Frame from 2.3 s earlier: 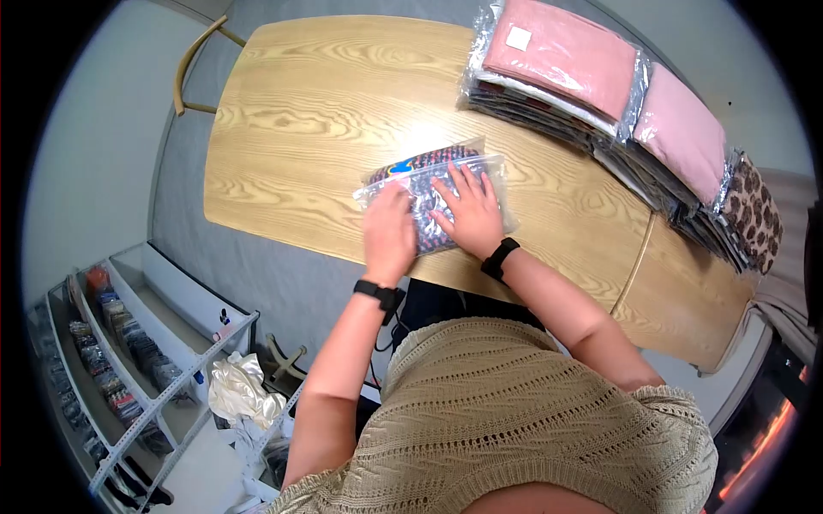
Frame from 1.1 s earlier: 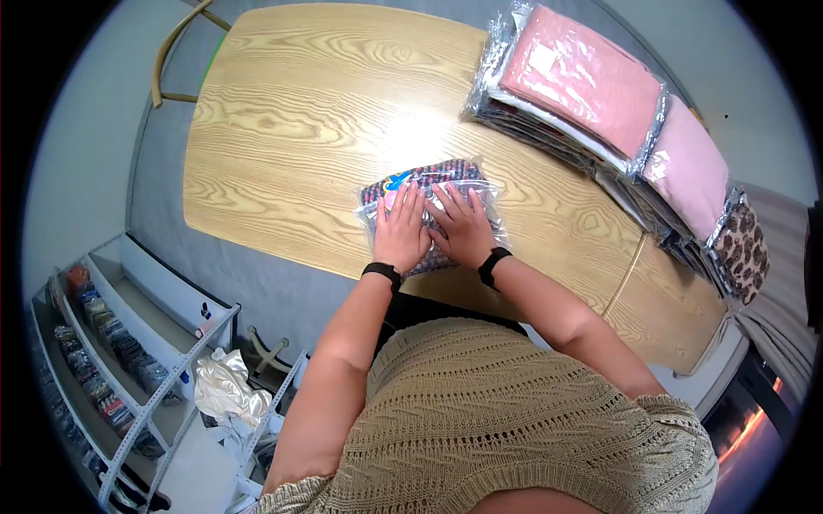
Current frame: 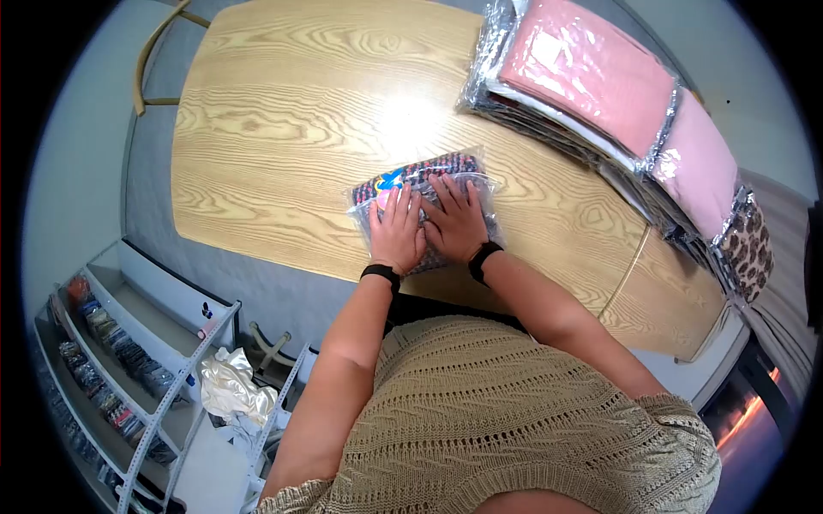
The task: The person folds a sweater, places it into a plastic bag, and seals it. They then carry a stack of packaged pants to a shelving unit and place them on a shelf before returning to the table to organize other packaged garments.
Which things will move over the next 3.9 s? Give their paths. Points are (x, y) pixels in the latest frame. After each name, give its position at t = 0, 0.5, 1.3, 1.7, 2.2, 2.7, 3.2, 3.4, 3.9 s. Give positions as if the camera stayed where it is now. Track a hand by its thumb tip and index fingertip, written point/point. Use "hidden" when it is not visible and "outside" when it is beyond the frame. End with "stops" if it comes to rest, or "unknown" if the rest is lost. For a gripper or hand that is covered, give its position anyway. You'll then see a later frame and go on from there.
bagged multicolored knit sweater: (422, 208) (425, 208) (424, 217) (425, 220) (419, 246) (410, 214) (421, 224) (423, 237) (421, 224)
left hand: (420, 225)/(415, 192) (421, 224)/(415, 192) (418, 224)/(412, 190) (399, 283)/(398, 252) (351, 264)/(325, 226) (370, 248)/(354, 224) (384, 241)/(366, 244) (376, 252)/(352, 239) (423, 231)/(412, 192)
right hand: (427, 220)/(420, 196) (431, 232)/(423, 202) (434, 231)/(424, 199) (496, 220)/(488, 204) (508, 246)/(503, 206) (467, 228)/(470, 202) (477, 223)/(497, 212) (475, 241)/(500, 216) (427, 240)/(425, 205)

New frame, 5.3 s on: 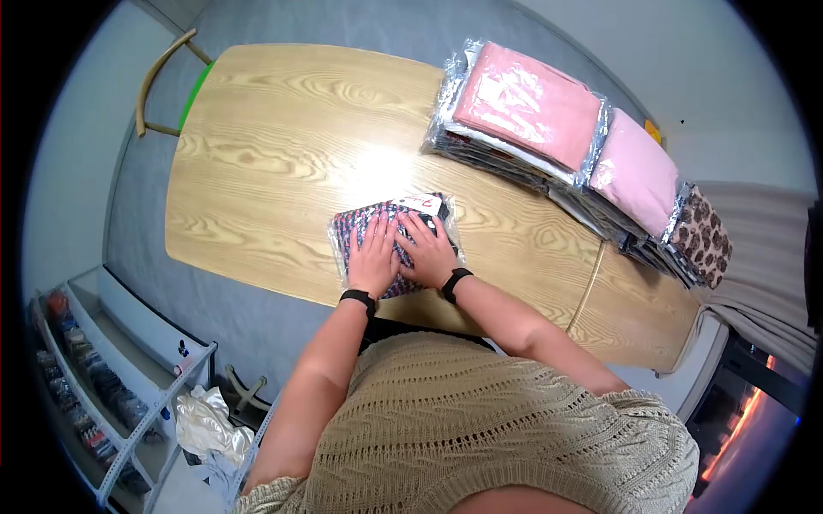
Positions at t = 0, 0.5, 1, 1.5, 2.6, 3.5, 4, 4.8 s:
bagged multicolored knit sweater: (395, 243) (393, 240) (390, 243) (392, 246) (327, 223) (317, 228) stops
left hand: (392, 249)/(392, 217) (393, 252)/(392, 219) (390, 248)/(390, 216) (362, 272)/(351, 263) (313, 243)/(299, 214) (480, 261)/(491, 226) (602, 280)/(627, 255) (607, 285)/(628, 259)
right hand: (399, 259)/(393, 226) (395, 259)/(392, 225) (398, 255)/(394, 222) (432, 256)/(444, 239) (503, 271)/(504, 262) (662, 325)/(665, 317) (720, 279)/(718, 279) (718, 272)/(712, 268)

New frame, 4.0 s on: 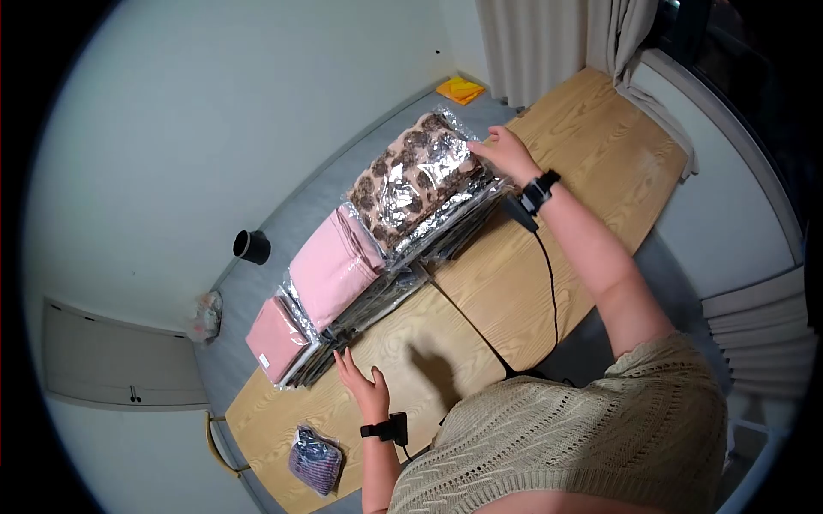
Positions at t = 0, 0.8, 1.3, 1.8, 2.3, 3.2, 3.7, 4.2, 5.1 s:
bagged leopard-print garment bundle: (411, 180) (415, 183) (470, 252) (496, 298) (493, 298) (374, 405) (362, 413) stops
left hand: (373, 366)/(346, 346) (383, 361)/(356, 340) (389, 298)/(412, 286) (440, 328)/(450, 336) (458, 320)/(443, 323) (354, 437)/(362, 441) (353, 414)/(338, 398) (363, 411)/(348, 394) (364, 408)/(347, 393)
right hand: (469, 141)/(488, 129) (448, 155)/(449, 159) (525, 233)/(512, 224) (532, 284)/(530, 278) (529, 287)/(527, 286) (378, 390)/(388, 382) unknown

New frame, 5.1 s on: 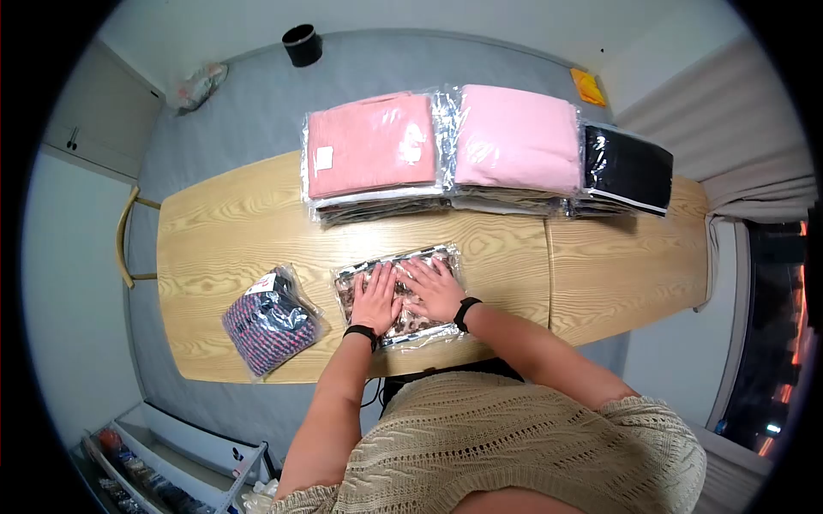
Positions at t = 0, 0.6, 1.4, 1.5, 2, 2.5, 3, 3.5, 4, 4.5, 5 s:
bagged leopard-print garment bundle: (400, 297) (383, 311) stops
bagged salmon-pink garment bundle: (372, 146) (372, 146) (366, 146) (366, 147) (365, 149) (364, 145) (357, 147) (347, 189) (400, 305) stops
left hand: (400, 296)/(391, 266) (314, 198)/(289, 183) (317, 172)/(316, 172) (316, 167)/(317, 174) (311, 163)/(309, 172) (315, 152)/(310, 160) (303, 151)/(304, 165) (288, 197)/(289, 199) (359, 338)/(346, 333) (360, 338)/(339, 320) (400, 317)/(385, 281)
right hand: (408, 298)/(401, 268) (433, 153)/(452, 132) (412, 151)/(434, 130) (411, 145)/(439, 125) (402, 139)/(416, 144) (399, 127)/(406, 135) (393, 125)/(405, 130) (390, 169)/(422, 158) (440, 291)/(455, 271) (441, 301)/(465, 272) (412, 313)/(397, 284)

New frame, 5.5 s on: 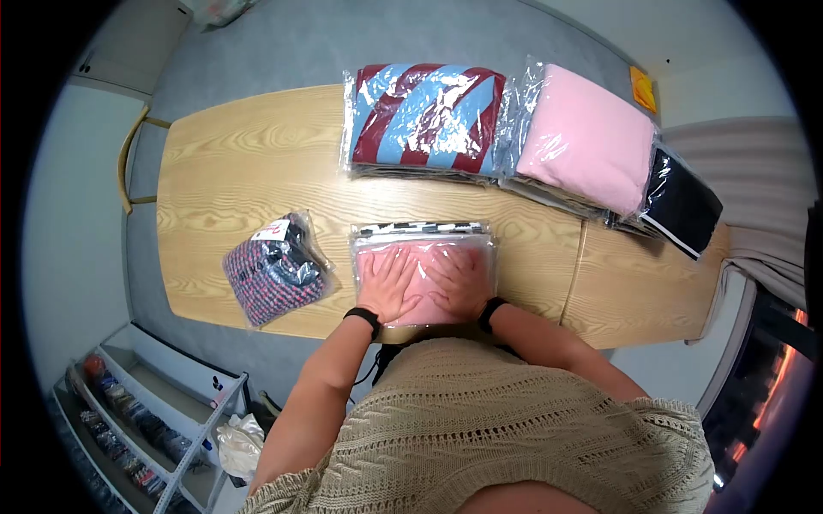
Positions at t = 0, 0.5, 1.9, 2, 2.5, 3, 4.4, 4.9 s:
bagged salmon-pink garment bundle: (423, 279) (422, 282) (508, 303) stops
stack of bagged jeans: (679, 203) (679, 203) (679, 203) (679, 203) (679, 203) (679, 207) (637, 273) (639, 277)
left hand: (418, 294)/(411, 256) (418, 291)/(412, 254) (553, 326)/(553, 306) (562, 326)/(564, 306) (675, 279)/(682, 257) (692, 227)/(688, 215) (613, 320)/(604, 304) (601, 314)/(598, 302)
right hand: (433, 290)/(425, 263) (432, 289)/(426, 262) (654, 300)/(648, 296) (658, 297)/(651, 294) (698, 238)/(689, 231) (680, 192)/(663, 189) (663, 297)/(662, 267) (662, 271)/(658, 253)

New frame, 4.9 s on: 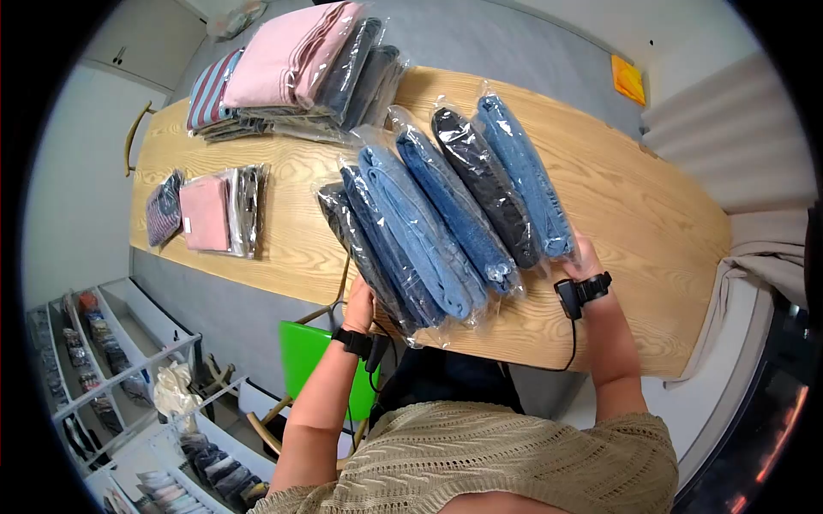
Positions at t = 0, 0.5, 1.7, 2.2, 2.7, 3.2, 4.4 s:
stack of bagged jeans: (445, 218) (441, 226) (405, 414) outside outside outside outside
left hand: (375, 270)/(386, 258) (387, 270)/(408, 258) (382, 505)/(377, 451) unknown
right hand: (552, 235)/(546, 208) (538, 195)/(522, 189) (534, 363)/(509, 355) outside outside outside outside

